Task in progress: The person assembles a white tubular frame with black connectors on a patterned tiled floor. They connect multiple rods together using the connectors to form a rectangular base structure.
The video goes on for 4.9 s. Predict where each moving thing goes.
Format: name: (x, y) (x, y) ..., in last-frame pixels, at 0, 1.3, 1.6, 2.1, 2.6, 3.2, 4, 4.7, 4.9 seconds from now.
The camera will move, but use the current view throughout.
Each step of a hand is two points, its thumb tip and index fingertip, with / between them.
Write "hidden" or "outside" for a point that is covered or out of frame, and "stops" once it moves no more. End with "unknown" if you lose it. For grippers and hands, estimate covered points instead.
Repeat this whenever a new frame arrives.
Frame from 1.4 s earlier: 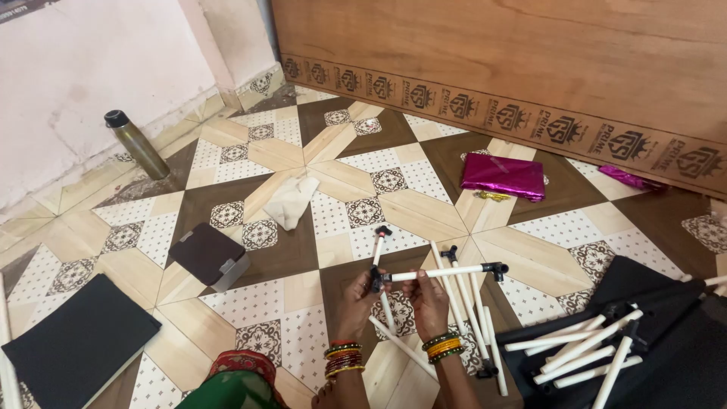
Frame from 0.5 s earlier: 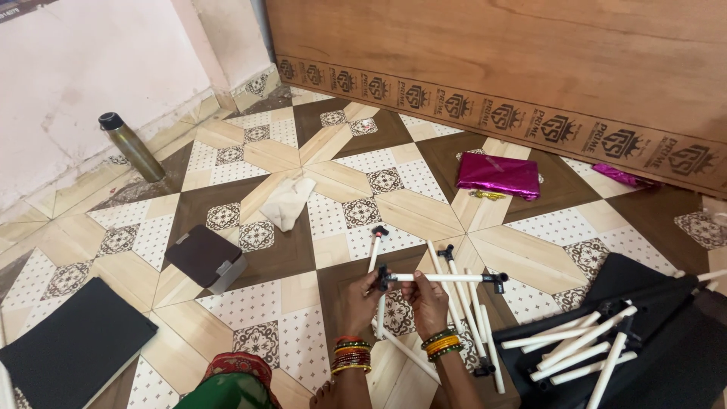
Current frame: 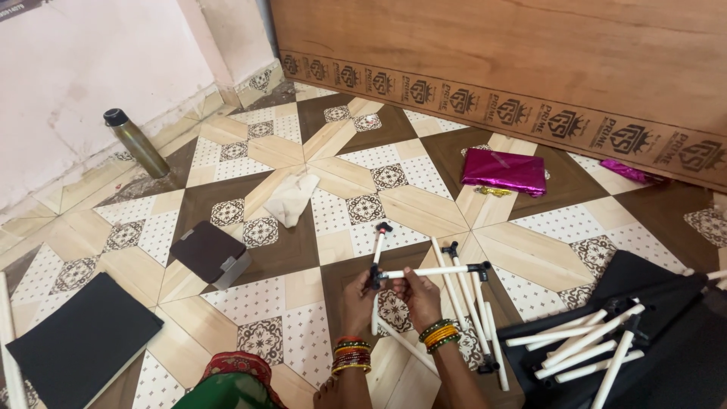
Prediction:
white tube frame section with black connectors: (434, 270) (420, 271) (412, 270) (415, 269) (419, 269) (416, 270) (402, 259) stops
plain white rod: (449, 284) (449, 284) (449, 284) (449, 284) (449, 284) (449, 284) (449, 284) (434, 281) (408, 291)
left hand: (379, 284)/(380, 270) (371, 286)/(375, 279) (376, 287)/(380, 286) (368, 273)/(383, 288) (368, 270)/(384, 288) (373, 274)/(382, 289) (336, 273)/(378, 277) (371, 273)/(374, 277) (372, 272)/(375, 278)
right hand: (408, 270)/(402, 278) (413, 272)/(406, 273) (405, 273)/(401, 281) (406, 271)/(401, 278) (410, 272)/(405, 269) (410, 273)/(402, 267) (436, 274)/(426, 269) (441, 309)/(436, 300) (455, 301)/(458, 292)

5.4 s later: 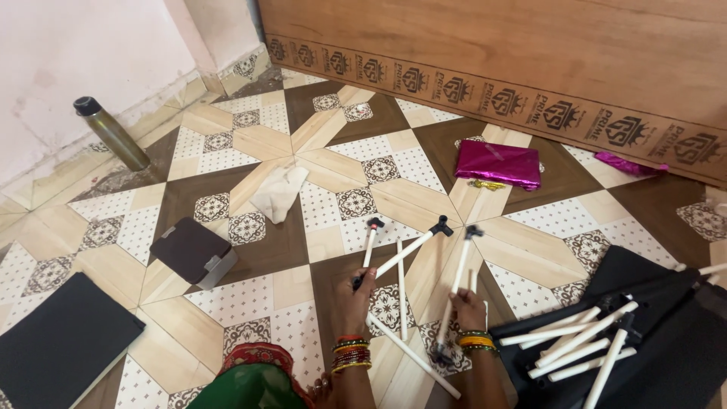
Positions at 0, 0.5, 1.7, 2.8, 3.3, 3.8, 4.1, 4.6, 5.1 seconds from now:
white tube frame section with black connectors: (401, 254) (403, 254) (393, 253) (427, 247) (432, 262) stops
short red-marked white rod with black connector: (369, 247) (369, 247) (369, 248) (415, 240) (395, 240) (375, 239) (376, 244) stops
long white rod with two black connectors: (456, 295) (509, 253) (457, 298) stops
left hand: (373, 269)/(377, 277) (373, 270)/(375, 273) (361, 272)/(365, 277) (382, 268)/(386, 270) (388, 273)/(389, 278) (387, 275)/(390, 282) (388, 280)/(390, 283) (385, 277)/(387, 284) (386, 280)/(390, 279)
right hand: (451, 292)/(451, 293) (497, 261)/(499, 254) (359, 289)/(360, 286) (396, 267)/(393, 247) (382, 270)/(381, 253) (378, 271)/(377, 260) (380, 276)/(371, 266) (376, 277)/(367, 267) (373, 272)/(369, 247)

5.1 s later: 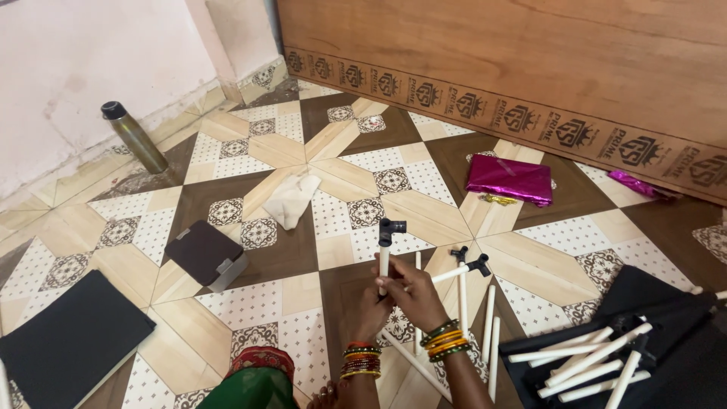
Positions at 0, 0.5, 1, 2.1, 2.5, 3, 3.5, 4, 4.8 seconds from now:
white tube frame section with black connectors: (442, 277) (432, 274) (409, 277) (400, 284) (395, 296) (388, 311) (388, 319) (381, 330) (387, 330)
short red-marked white rod with black connector: (384, 258) (372, 259) (359, 264) (336, 268) (326, 303) (317, 321) (315, 329) (306, 347) (329, 358)
left hand: (394, 289)/(398, 289) (389, 289)/(387, 298) (385, 282)/(393, 278) (438, 267)/(432, 261) (444, 258)/(439, 258) (434, 265)/(430, 264) (430, 274)/(426, 275) (415, 274)/(414, 274) (411, 292)/(416, 291)
right hand: (382, 281)/(378, 256) (370, 279)/(368, 269) (418, 267)/(424, 250) (412, 278)/(411, 279) (407, 305)/(405, 297) (504, 311)/(500, 309) (494, 318)/(493, 314) (484, 322)/(487, 318) (455, 332)/(465, 328)

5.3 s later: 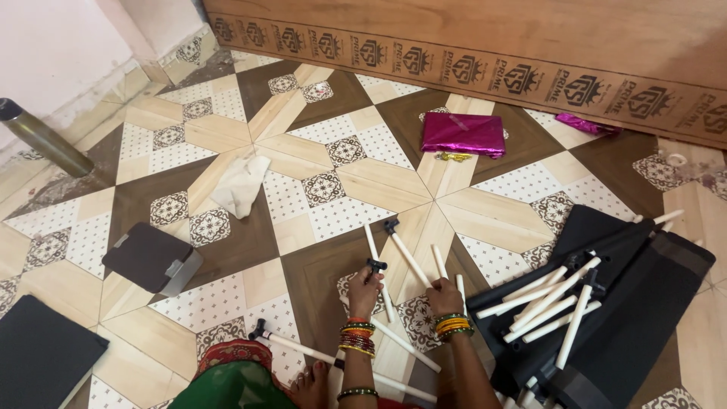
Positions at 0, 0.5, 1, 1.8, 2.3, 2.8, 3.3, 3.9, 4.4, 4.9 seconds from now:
white tube frame section with black connectors: (357, 311) (358, 313) (356, 313) (352, 312) (359, 311) (360, 314) (361, 311) (362, 314) (350, 303) (362, 295)
long white rod with two black connectors: (418, 270) (353, 222) stops
short white rod with black connector: (575, 323) (575, 323) (575, 323) (515, 229) (351, 207) (339, 233) (339, 240) (332, 244) (307, 250) (325, 247)
plain white rod: (401, 342) (401, 342) (401, 342) (401, 342) (401, 342) (401, 342) (401, 342) (401, 342) (401, 342) (416, 328)
left hand: (377, 274)/(378, 265) (372, 277)/(373, 267) (369, 278)/(369, 270) (371, 273)/(369, 265) (374, 278)/(372, 262) (379, 277)/(379, 266) (378, 276)/(378, 263) (375, 277)/(380, 273) (350, 272)/(350, 262) (369, 291)/(365, 283)
right hand: (430, 289)/(434, 286) (450, 277)/(452, 273) (523, 288)/(537, 283) (417, 250)/(423, 235) (356, 226)/(348, 210) (345, 240)/(338, 231) (346, 248)/(336, 237) (348, 253)/(334, 241) (375, 268)/(374, 255) (380, 312)/(383, 296)

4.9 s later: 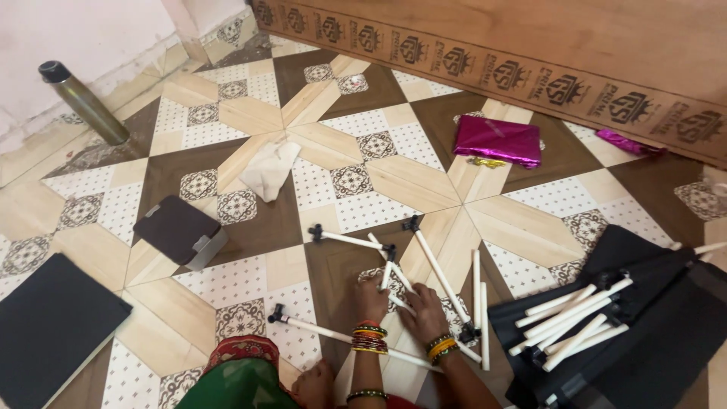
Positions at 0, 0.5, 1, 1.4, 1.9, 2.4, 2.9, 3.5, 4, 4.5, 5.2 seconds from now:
white tube frame section with black connectors: (383, 291) (436, 291) (430, 288) (418, 292) (427, 274) (426, 271) (424, 270) (410, 268) (450, 257) (453, 260) (447, 253)
short red-marked white rod with black connector: (316, 329) (376, 259) (376, 243) (379, 244) (406, 220) (407, 216) (403, 215) (390, 220) (402, 220) (402, 220) (395, 216)
long white rod with two black connectors: (441, 277) (475, 251) (498, 281) stops
plain white rod: (393, 267) (465, 257) hidden hidden hidden hidden hidden hidden (473, 269) stops
short white rod with black connector: (351, 240) (462, 238) (467, 248) (470, 250) (489, 254) (488, 253) (485, 248) (471, 242) (485, 215) (486, 214) (479, 208)
plain white rod: (435, 329) (501, 329) (483, 332) stops
left hand: (390, 288)/(387, 279) (440, 292)/(450, 281) (420, 287)/(427, 278) (452, 288)/(457, 298) (467, 282)/(471, 283) (463, 282)/(468, 284) (462, 281)/(468, 282) (381, 261)/(379, 266) (394, 250)/(391, 263) (411, 250)/(401, 248) (407, 244)/(398, 249)
right hand: (401, 309)/(406, 293) (456, 304)/(462, 297) (480, 294)/(488, 297) (468, 275)/(475, 275) (492, 257)/(486, 258) (493, 238)/(483, 251) (487, 236)/(477, 248) (434, 251)/(431, 236) (415, 277)/(421, 264) (410, 296)/(414, 298) (409, 291)/(411, 286)

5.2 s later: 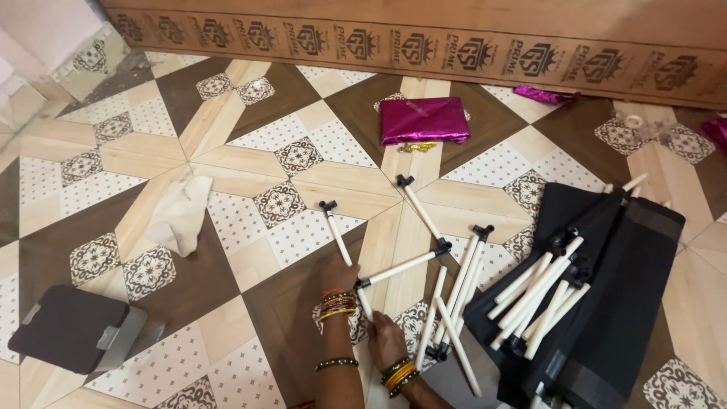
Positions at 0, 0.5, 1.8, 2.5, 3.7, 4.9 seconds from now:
left hand: (359, 266)/(350, 273) (349, 260)/(352, 278) (351, 267)/(354, 275) (350, 269)/(353, 274) (348, 264)/(348, 274) (345, 274)/(351, 273)

